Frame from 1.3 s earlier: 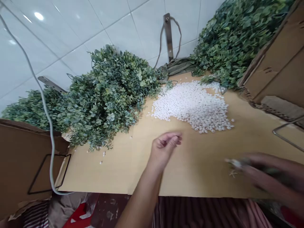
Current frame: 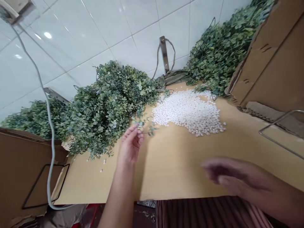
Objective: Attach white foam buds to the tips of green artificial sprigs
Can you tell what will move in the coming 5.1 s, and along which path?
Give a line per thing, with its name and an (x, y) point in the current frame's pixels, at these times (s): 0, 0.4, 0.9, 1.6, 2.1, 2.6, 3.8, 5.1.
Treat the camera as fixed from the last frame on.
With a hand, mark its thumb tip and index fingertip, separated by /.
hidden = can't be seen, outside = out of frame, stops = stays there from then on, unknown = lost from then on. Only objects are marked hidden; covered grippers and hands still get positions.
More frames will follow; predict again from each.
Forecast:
green artificial sprig: (144, 126) (186, 143) (198, 145) (194, 152) (196, 154) (197, 153) (200, 151) (200, 152)
left hand: (139, 129)/(137, 126) (188, 152)/(185, 151) (195, 163)/(202, 159) (168, 125)/(170, 124) (189, 140)/(186, 141) (189, 140)/(187, 140) (192, 146)/(190, 143) (195, 147)/(191, 145)
right hand: (209, 175)/(198, 166) (186, 138)/(182, 141) (195, 136)/(194, 137) (192, 143)/(190, 149) (190, 146)/(187, 150) (191, 145)/(186, 150) (196, 147)/(195, 150) (196, 149)/(194, 154)

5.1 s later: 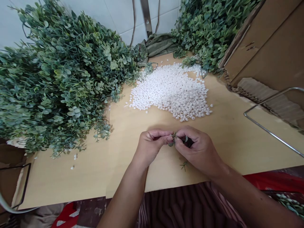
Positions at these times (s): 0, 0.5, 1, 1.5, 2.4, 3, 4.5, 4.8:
green artificial sprig: (182, 142) (183, 143) (183, 144) (182, 143) (186, 157) (185, 146) stops
left hand: (178, 138)/(173, 134) (177, 137)/(174, 134) (177, 137)/(175, 136) (174, 135)/(174, 132) (181, 158)/(177, 151) (145, 113)/(149, 110) (176, 137)/(175, 134) (177, 138)/(176, 134)
right hand: (178, 139)/(176, 144) (177, 139)/(175, 143) (178, 139)/(176, 144) (175, 136)/(174, 140) (183, 157)/(175, 153) (180, 142)/(175, 145) (182, 141)/(182, 146) (183, 142)/(182, 148)

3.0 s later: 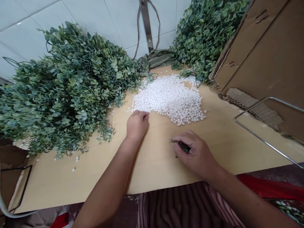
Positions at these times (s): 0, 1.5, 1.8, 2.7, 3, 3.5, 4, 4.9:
green artificial sprig: (181, 146) (183, 145) (183, 145) (183, 147) (180, 144) (174, 143) (171, 142) (173, 147)
white foam bud: hidden hidden hidden hidden (171, 136) (177, 156) (169, 168) (158, 170)
left hand: (146, 117)/(149, 115) (173, 138)/(173, 135) (174, 139)/(173, 136) (176, 141)/(175, 138) (172, 137)/(171, 134) (173, 143)/(170, 141) (166, 141)/(163, 142) (177, 150)/(180, 146)
right hand: (177, 143)/(172, 145) (179, 142)/(178, 147) (179, 143)/(178, 148) (178, 144)/(176, 149) (176, 140)/(173, 141) (181, 154)/(172, 156) (199, 138)/(198, 133) (179, 136)/(176, 131)

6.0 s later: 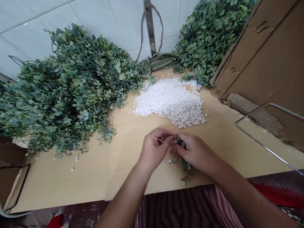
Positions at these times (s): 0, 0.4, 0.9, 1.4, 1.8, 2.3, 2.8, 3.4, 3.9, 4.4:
left hand: (174, 138)/(175, 137) (171, 138)/(171, 137) (173, 139)/(173, 137) (171, 139)/(171, 134) (166, 135)/(169, 132) (147, 116)/(149, 117) (176, 138)/(174, 134) (178, 139)/(175, 136) (180, 142)/(176, 137) (182, 143)/(178, 140)
right hand: (173, 143)/(172, 146) (175, 141)/(171, 145) (174, 141)/(171, 146) (173, 143)/(170, 144) (175, 144)/(175, 148) (174, 143)/(174, 148) (179, 143)/(180, 149) (179, 142)/(176, 146) (181, 143)/(180, 148) (181, 144)/(181, 149)

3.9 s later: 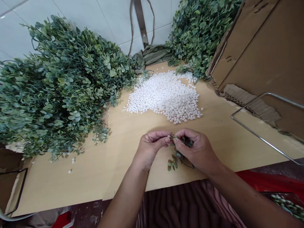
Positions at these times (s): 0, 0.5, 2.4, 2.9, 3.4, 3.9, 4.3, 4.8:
green artificial sprig: (101, 133) (101, 133) (97, 135) (105, 133) (113, 137) (160, 140) (173, 145) (179, 145)
left hand: (174, 139)/(170, 134) (176, 140)/(172, 137) (104, 136)/(101, 131) (108, 134)/(107, 129) (112, 132)/(114, 125) (164, 130)/(163, 124) (167, 134)/(166, 126) (141, 114)/(144, 113)

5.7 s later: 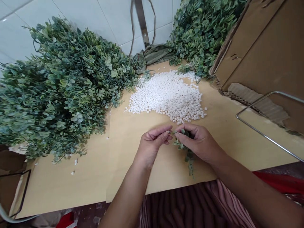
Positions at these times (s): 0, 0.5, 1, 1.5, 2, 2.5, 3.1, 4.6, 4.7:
left hand: (172, 134)/(171, 127) (172, 132)/(170, 129) (173, 133)/(170, 129) (174, 133)/(171, 130) (174, 133)/(173, 130) (173, 132)/(171, 130) (174, 132)/(172, 130) (180, 147)/(176, 137) (184, 149)/(181, 142)
right hand: (176, 135)/(176, 139) (175, 134)/(175, 139) (175, 134)/(178, 140) (175, 134)/(177, 140) (176, 135)/(178, 140) (175, 135)/(177, 140) (175, 134)/(178, 140) (173, 127)/(177, 131) (174, 127)/(178, 129)

